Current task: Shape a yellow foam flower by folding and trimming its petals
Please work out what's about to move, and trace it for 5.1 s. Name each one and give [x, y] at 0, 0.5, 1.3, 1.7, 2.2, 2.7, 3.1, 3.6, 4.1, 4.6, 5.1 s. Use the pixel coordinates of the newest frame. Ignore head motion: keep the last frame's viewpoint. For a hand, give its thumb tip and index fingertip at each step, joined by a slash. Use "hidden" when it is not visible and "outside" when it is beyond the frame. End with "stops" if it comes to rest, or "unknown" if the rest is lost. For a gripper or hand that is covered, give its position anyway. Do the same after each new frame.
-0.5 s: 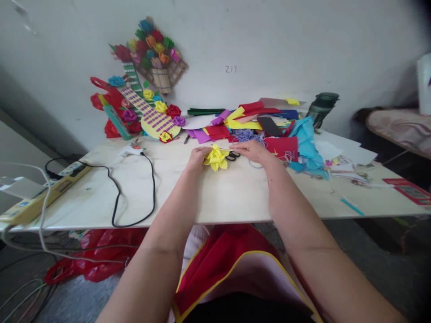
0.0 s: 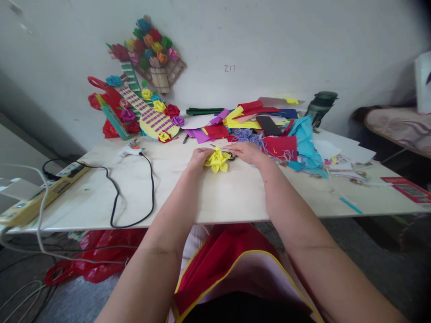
left hand: [216, 151]/[215, 153] [216, 151]/[213, 153] [217, 152]/[216, 152] [215, 150]/[216, 152] [216, 150]/[214, 154] [220, 152]/[217, 155] [222, 153]/[220, 155] [222, 154]/[221, 155] [220, 153]/[219, 156] [224, 150]/[220, 156] [225, 152]/[223, 156]

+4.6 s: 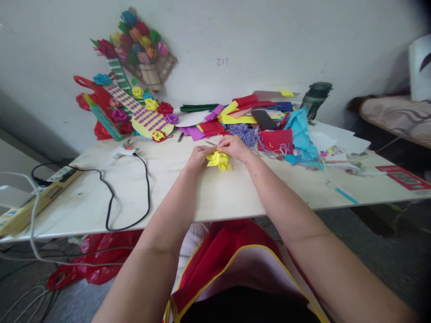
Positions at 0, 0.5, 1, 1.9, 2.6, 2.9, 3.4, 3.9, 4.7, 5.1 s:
thin wooden stick: [227, 147] [226, 148] [227, 147] [234, 148] [238, 148] stops

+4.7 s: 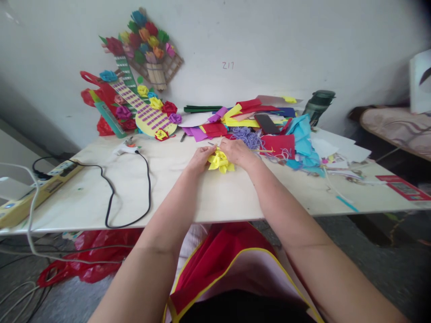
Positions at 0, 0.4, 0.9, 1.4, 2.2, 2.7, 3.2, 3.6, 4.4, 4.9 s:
thin wooden stick: [242, 150] [242, 150] [241, 151] [242, 151] [244, 149] [245, 149] [232, 147] [233, 148] [242, 150] [242, 149]
left hand: [219, 145]/[216, 152] [221, 147]/[217, 153] [221, 149]/[218, 154] [220, 152]/[218, 153] [221, 154]/[218, 156] [222, 152]/[218, 157] [221, 154]/[217, 156] [220, 153]/[216, 155] stops

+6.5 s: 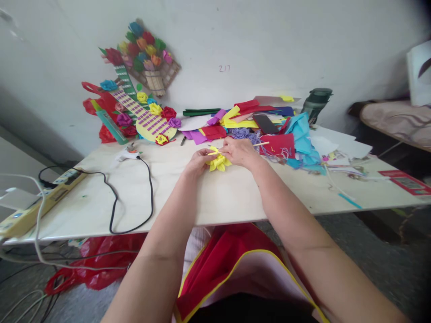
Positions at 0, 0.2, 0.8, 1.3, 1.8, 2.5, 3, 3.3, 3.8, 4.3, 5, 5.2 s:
thin wooden stick: [239, 149] [241, 148] [229, 145] [224, 147] [223, 148] [224, 148] [224, 149] [224, 149] [224, 149] [217, 154] stops
left hand: [220, 156]/[214, 154] [218, 155]/[212, 153] [216, 152]/[208, 149] [220, 153]/[214, 147] [219, 149]/[218, 149] [219, 167]/[219, 150] [216, 151]/[220, 150] [216, 153]/[219, 151] [218, 156]/[221, 152] [218, 158]/[219, 153] [219, 155]/[218, 152] [218, 154]/[218, 152]
right hand: [223, 152]/[221, 153] [225, 152]/[223, 151] [229, 147]/[227, 148] [225, 152]/[222, 154] [226, 154]/[223, 155] [228, 155]/[223, 157] [227, 155]/[224, 157] [226, 155]/[225, 157] [222, 153]/[225, 159] [214, 167]/[219, 151] [216, 165]/[218, 150] [219, 163]/[218, 150]

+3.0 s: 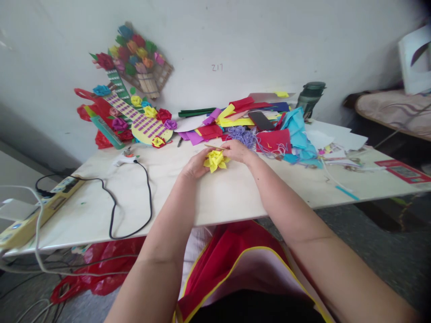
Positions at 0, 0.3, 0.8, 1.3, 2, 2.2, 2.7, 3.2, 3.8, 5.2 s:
thin wooden stick: [220, 148] [220, 148] [220, 148] [214, 154] [212, 153] [212, 154] [213, 154] [215, 157] [225, 141] [223, 147]
left hand: [212, 150]/[217, 150] [212, 153]/[216, 151] [214, 156]/[217, 151] [214, 158]/[215, 153] [216, 155]/[214, 152] [215, 154]/[214, 151] [216, 155]/[216, 151] [215, 163]/[217, 152] [216, 161]/[213, 148] [216, 155]/[216, 157]
right hand: [223, 154]/[221, 156] [223, 154]/[221, 157] [218, 153]/[222, 158] [211, 167]/[215, 151] [213, 164]/[214, 150] [215, 162]/[215, 150] [216, 163]/[215, 151] [217, 161]/[214, 150] [227, 144]/[227, 145] [218, 152]/[221, 155]

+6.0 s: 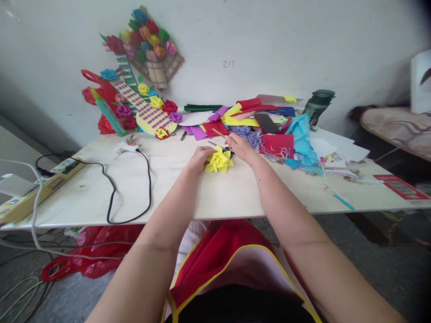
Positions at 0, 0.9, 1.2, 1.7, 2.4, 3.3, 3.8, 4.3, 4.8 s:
thin wooden stick: [226, 137] [228, 146] stops
right hand: [226, 137]/[224, 144] [221, 146]/[222, 151] [223, 145]/[224, 149] [221, 149]/[218, 149] [222, 148]/[218, 149] [222, 150]/[221, 155] [222, 150]/[218, 150] stops

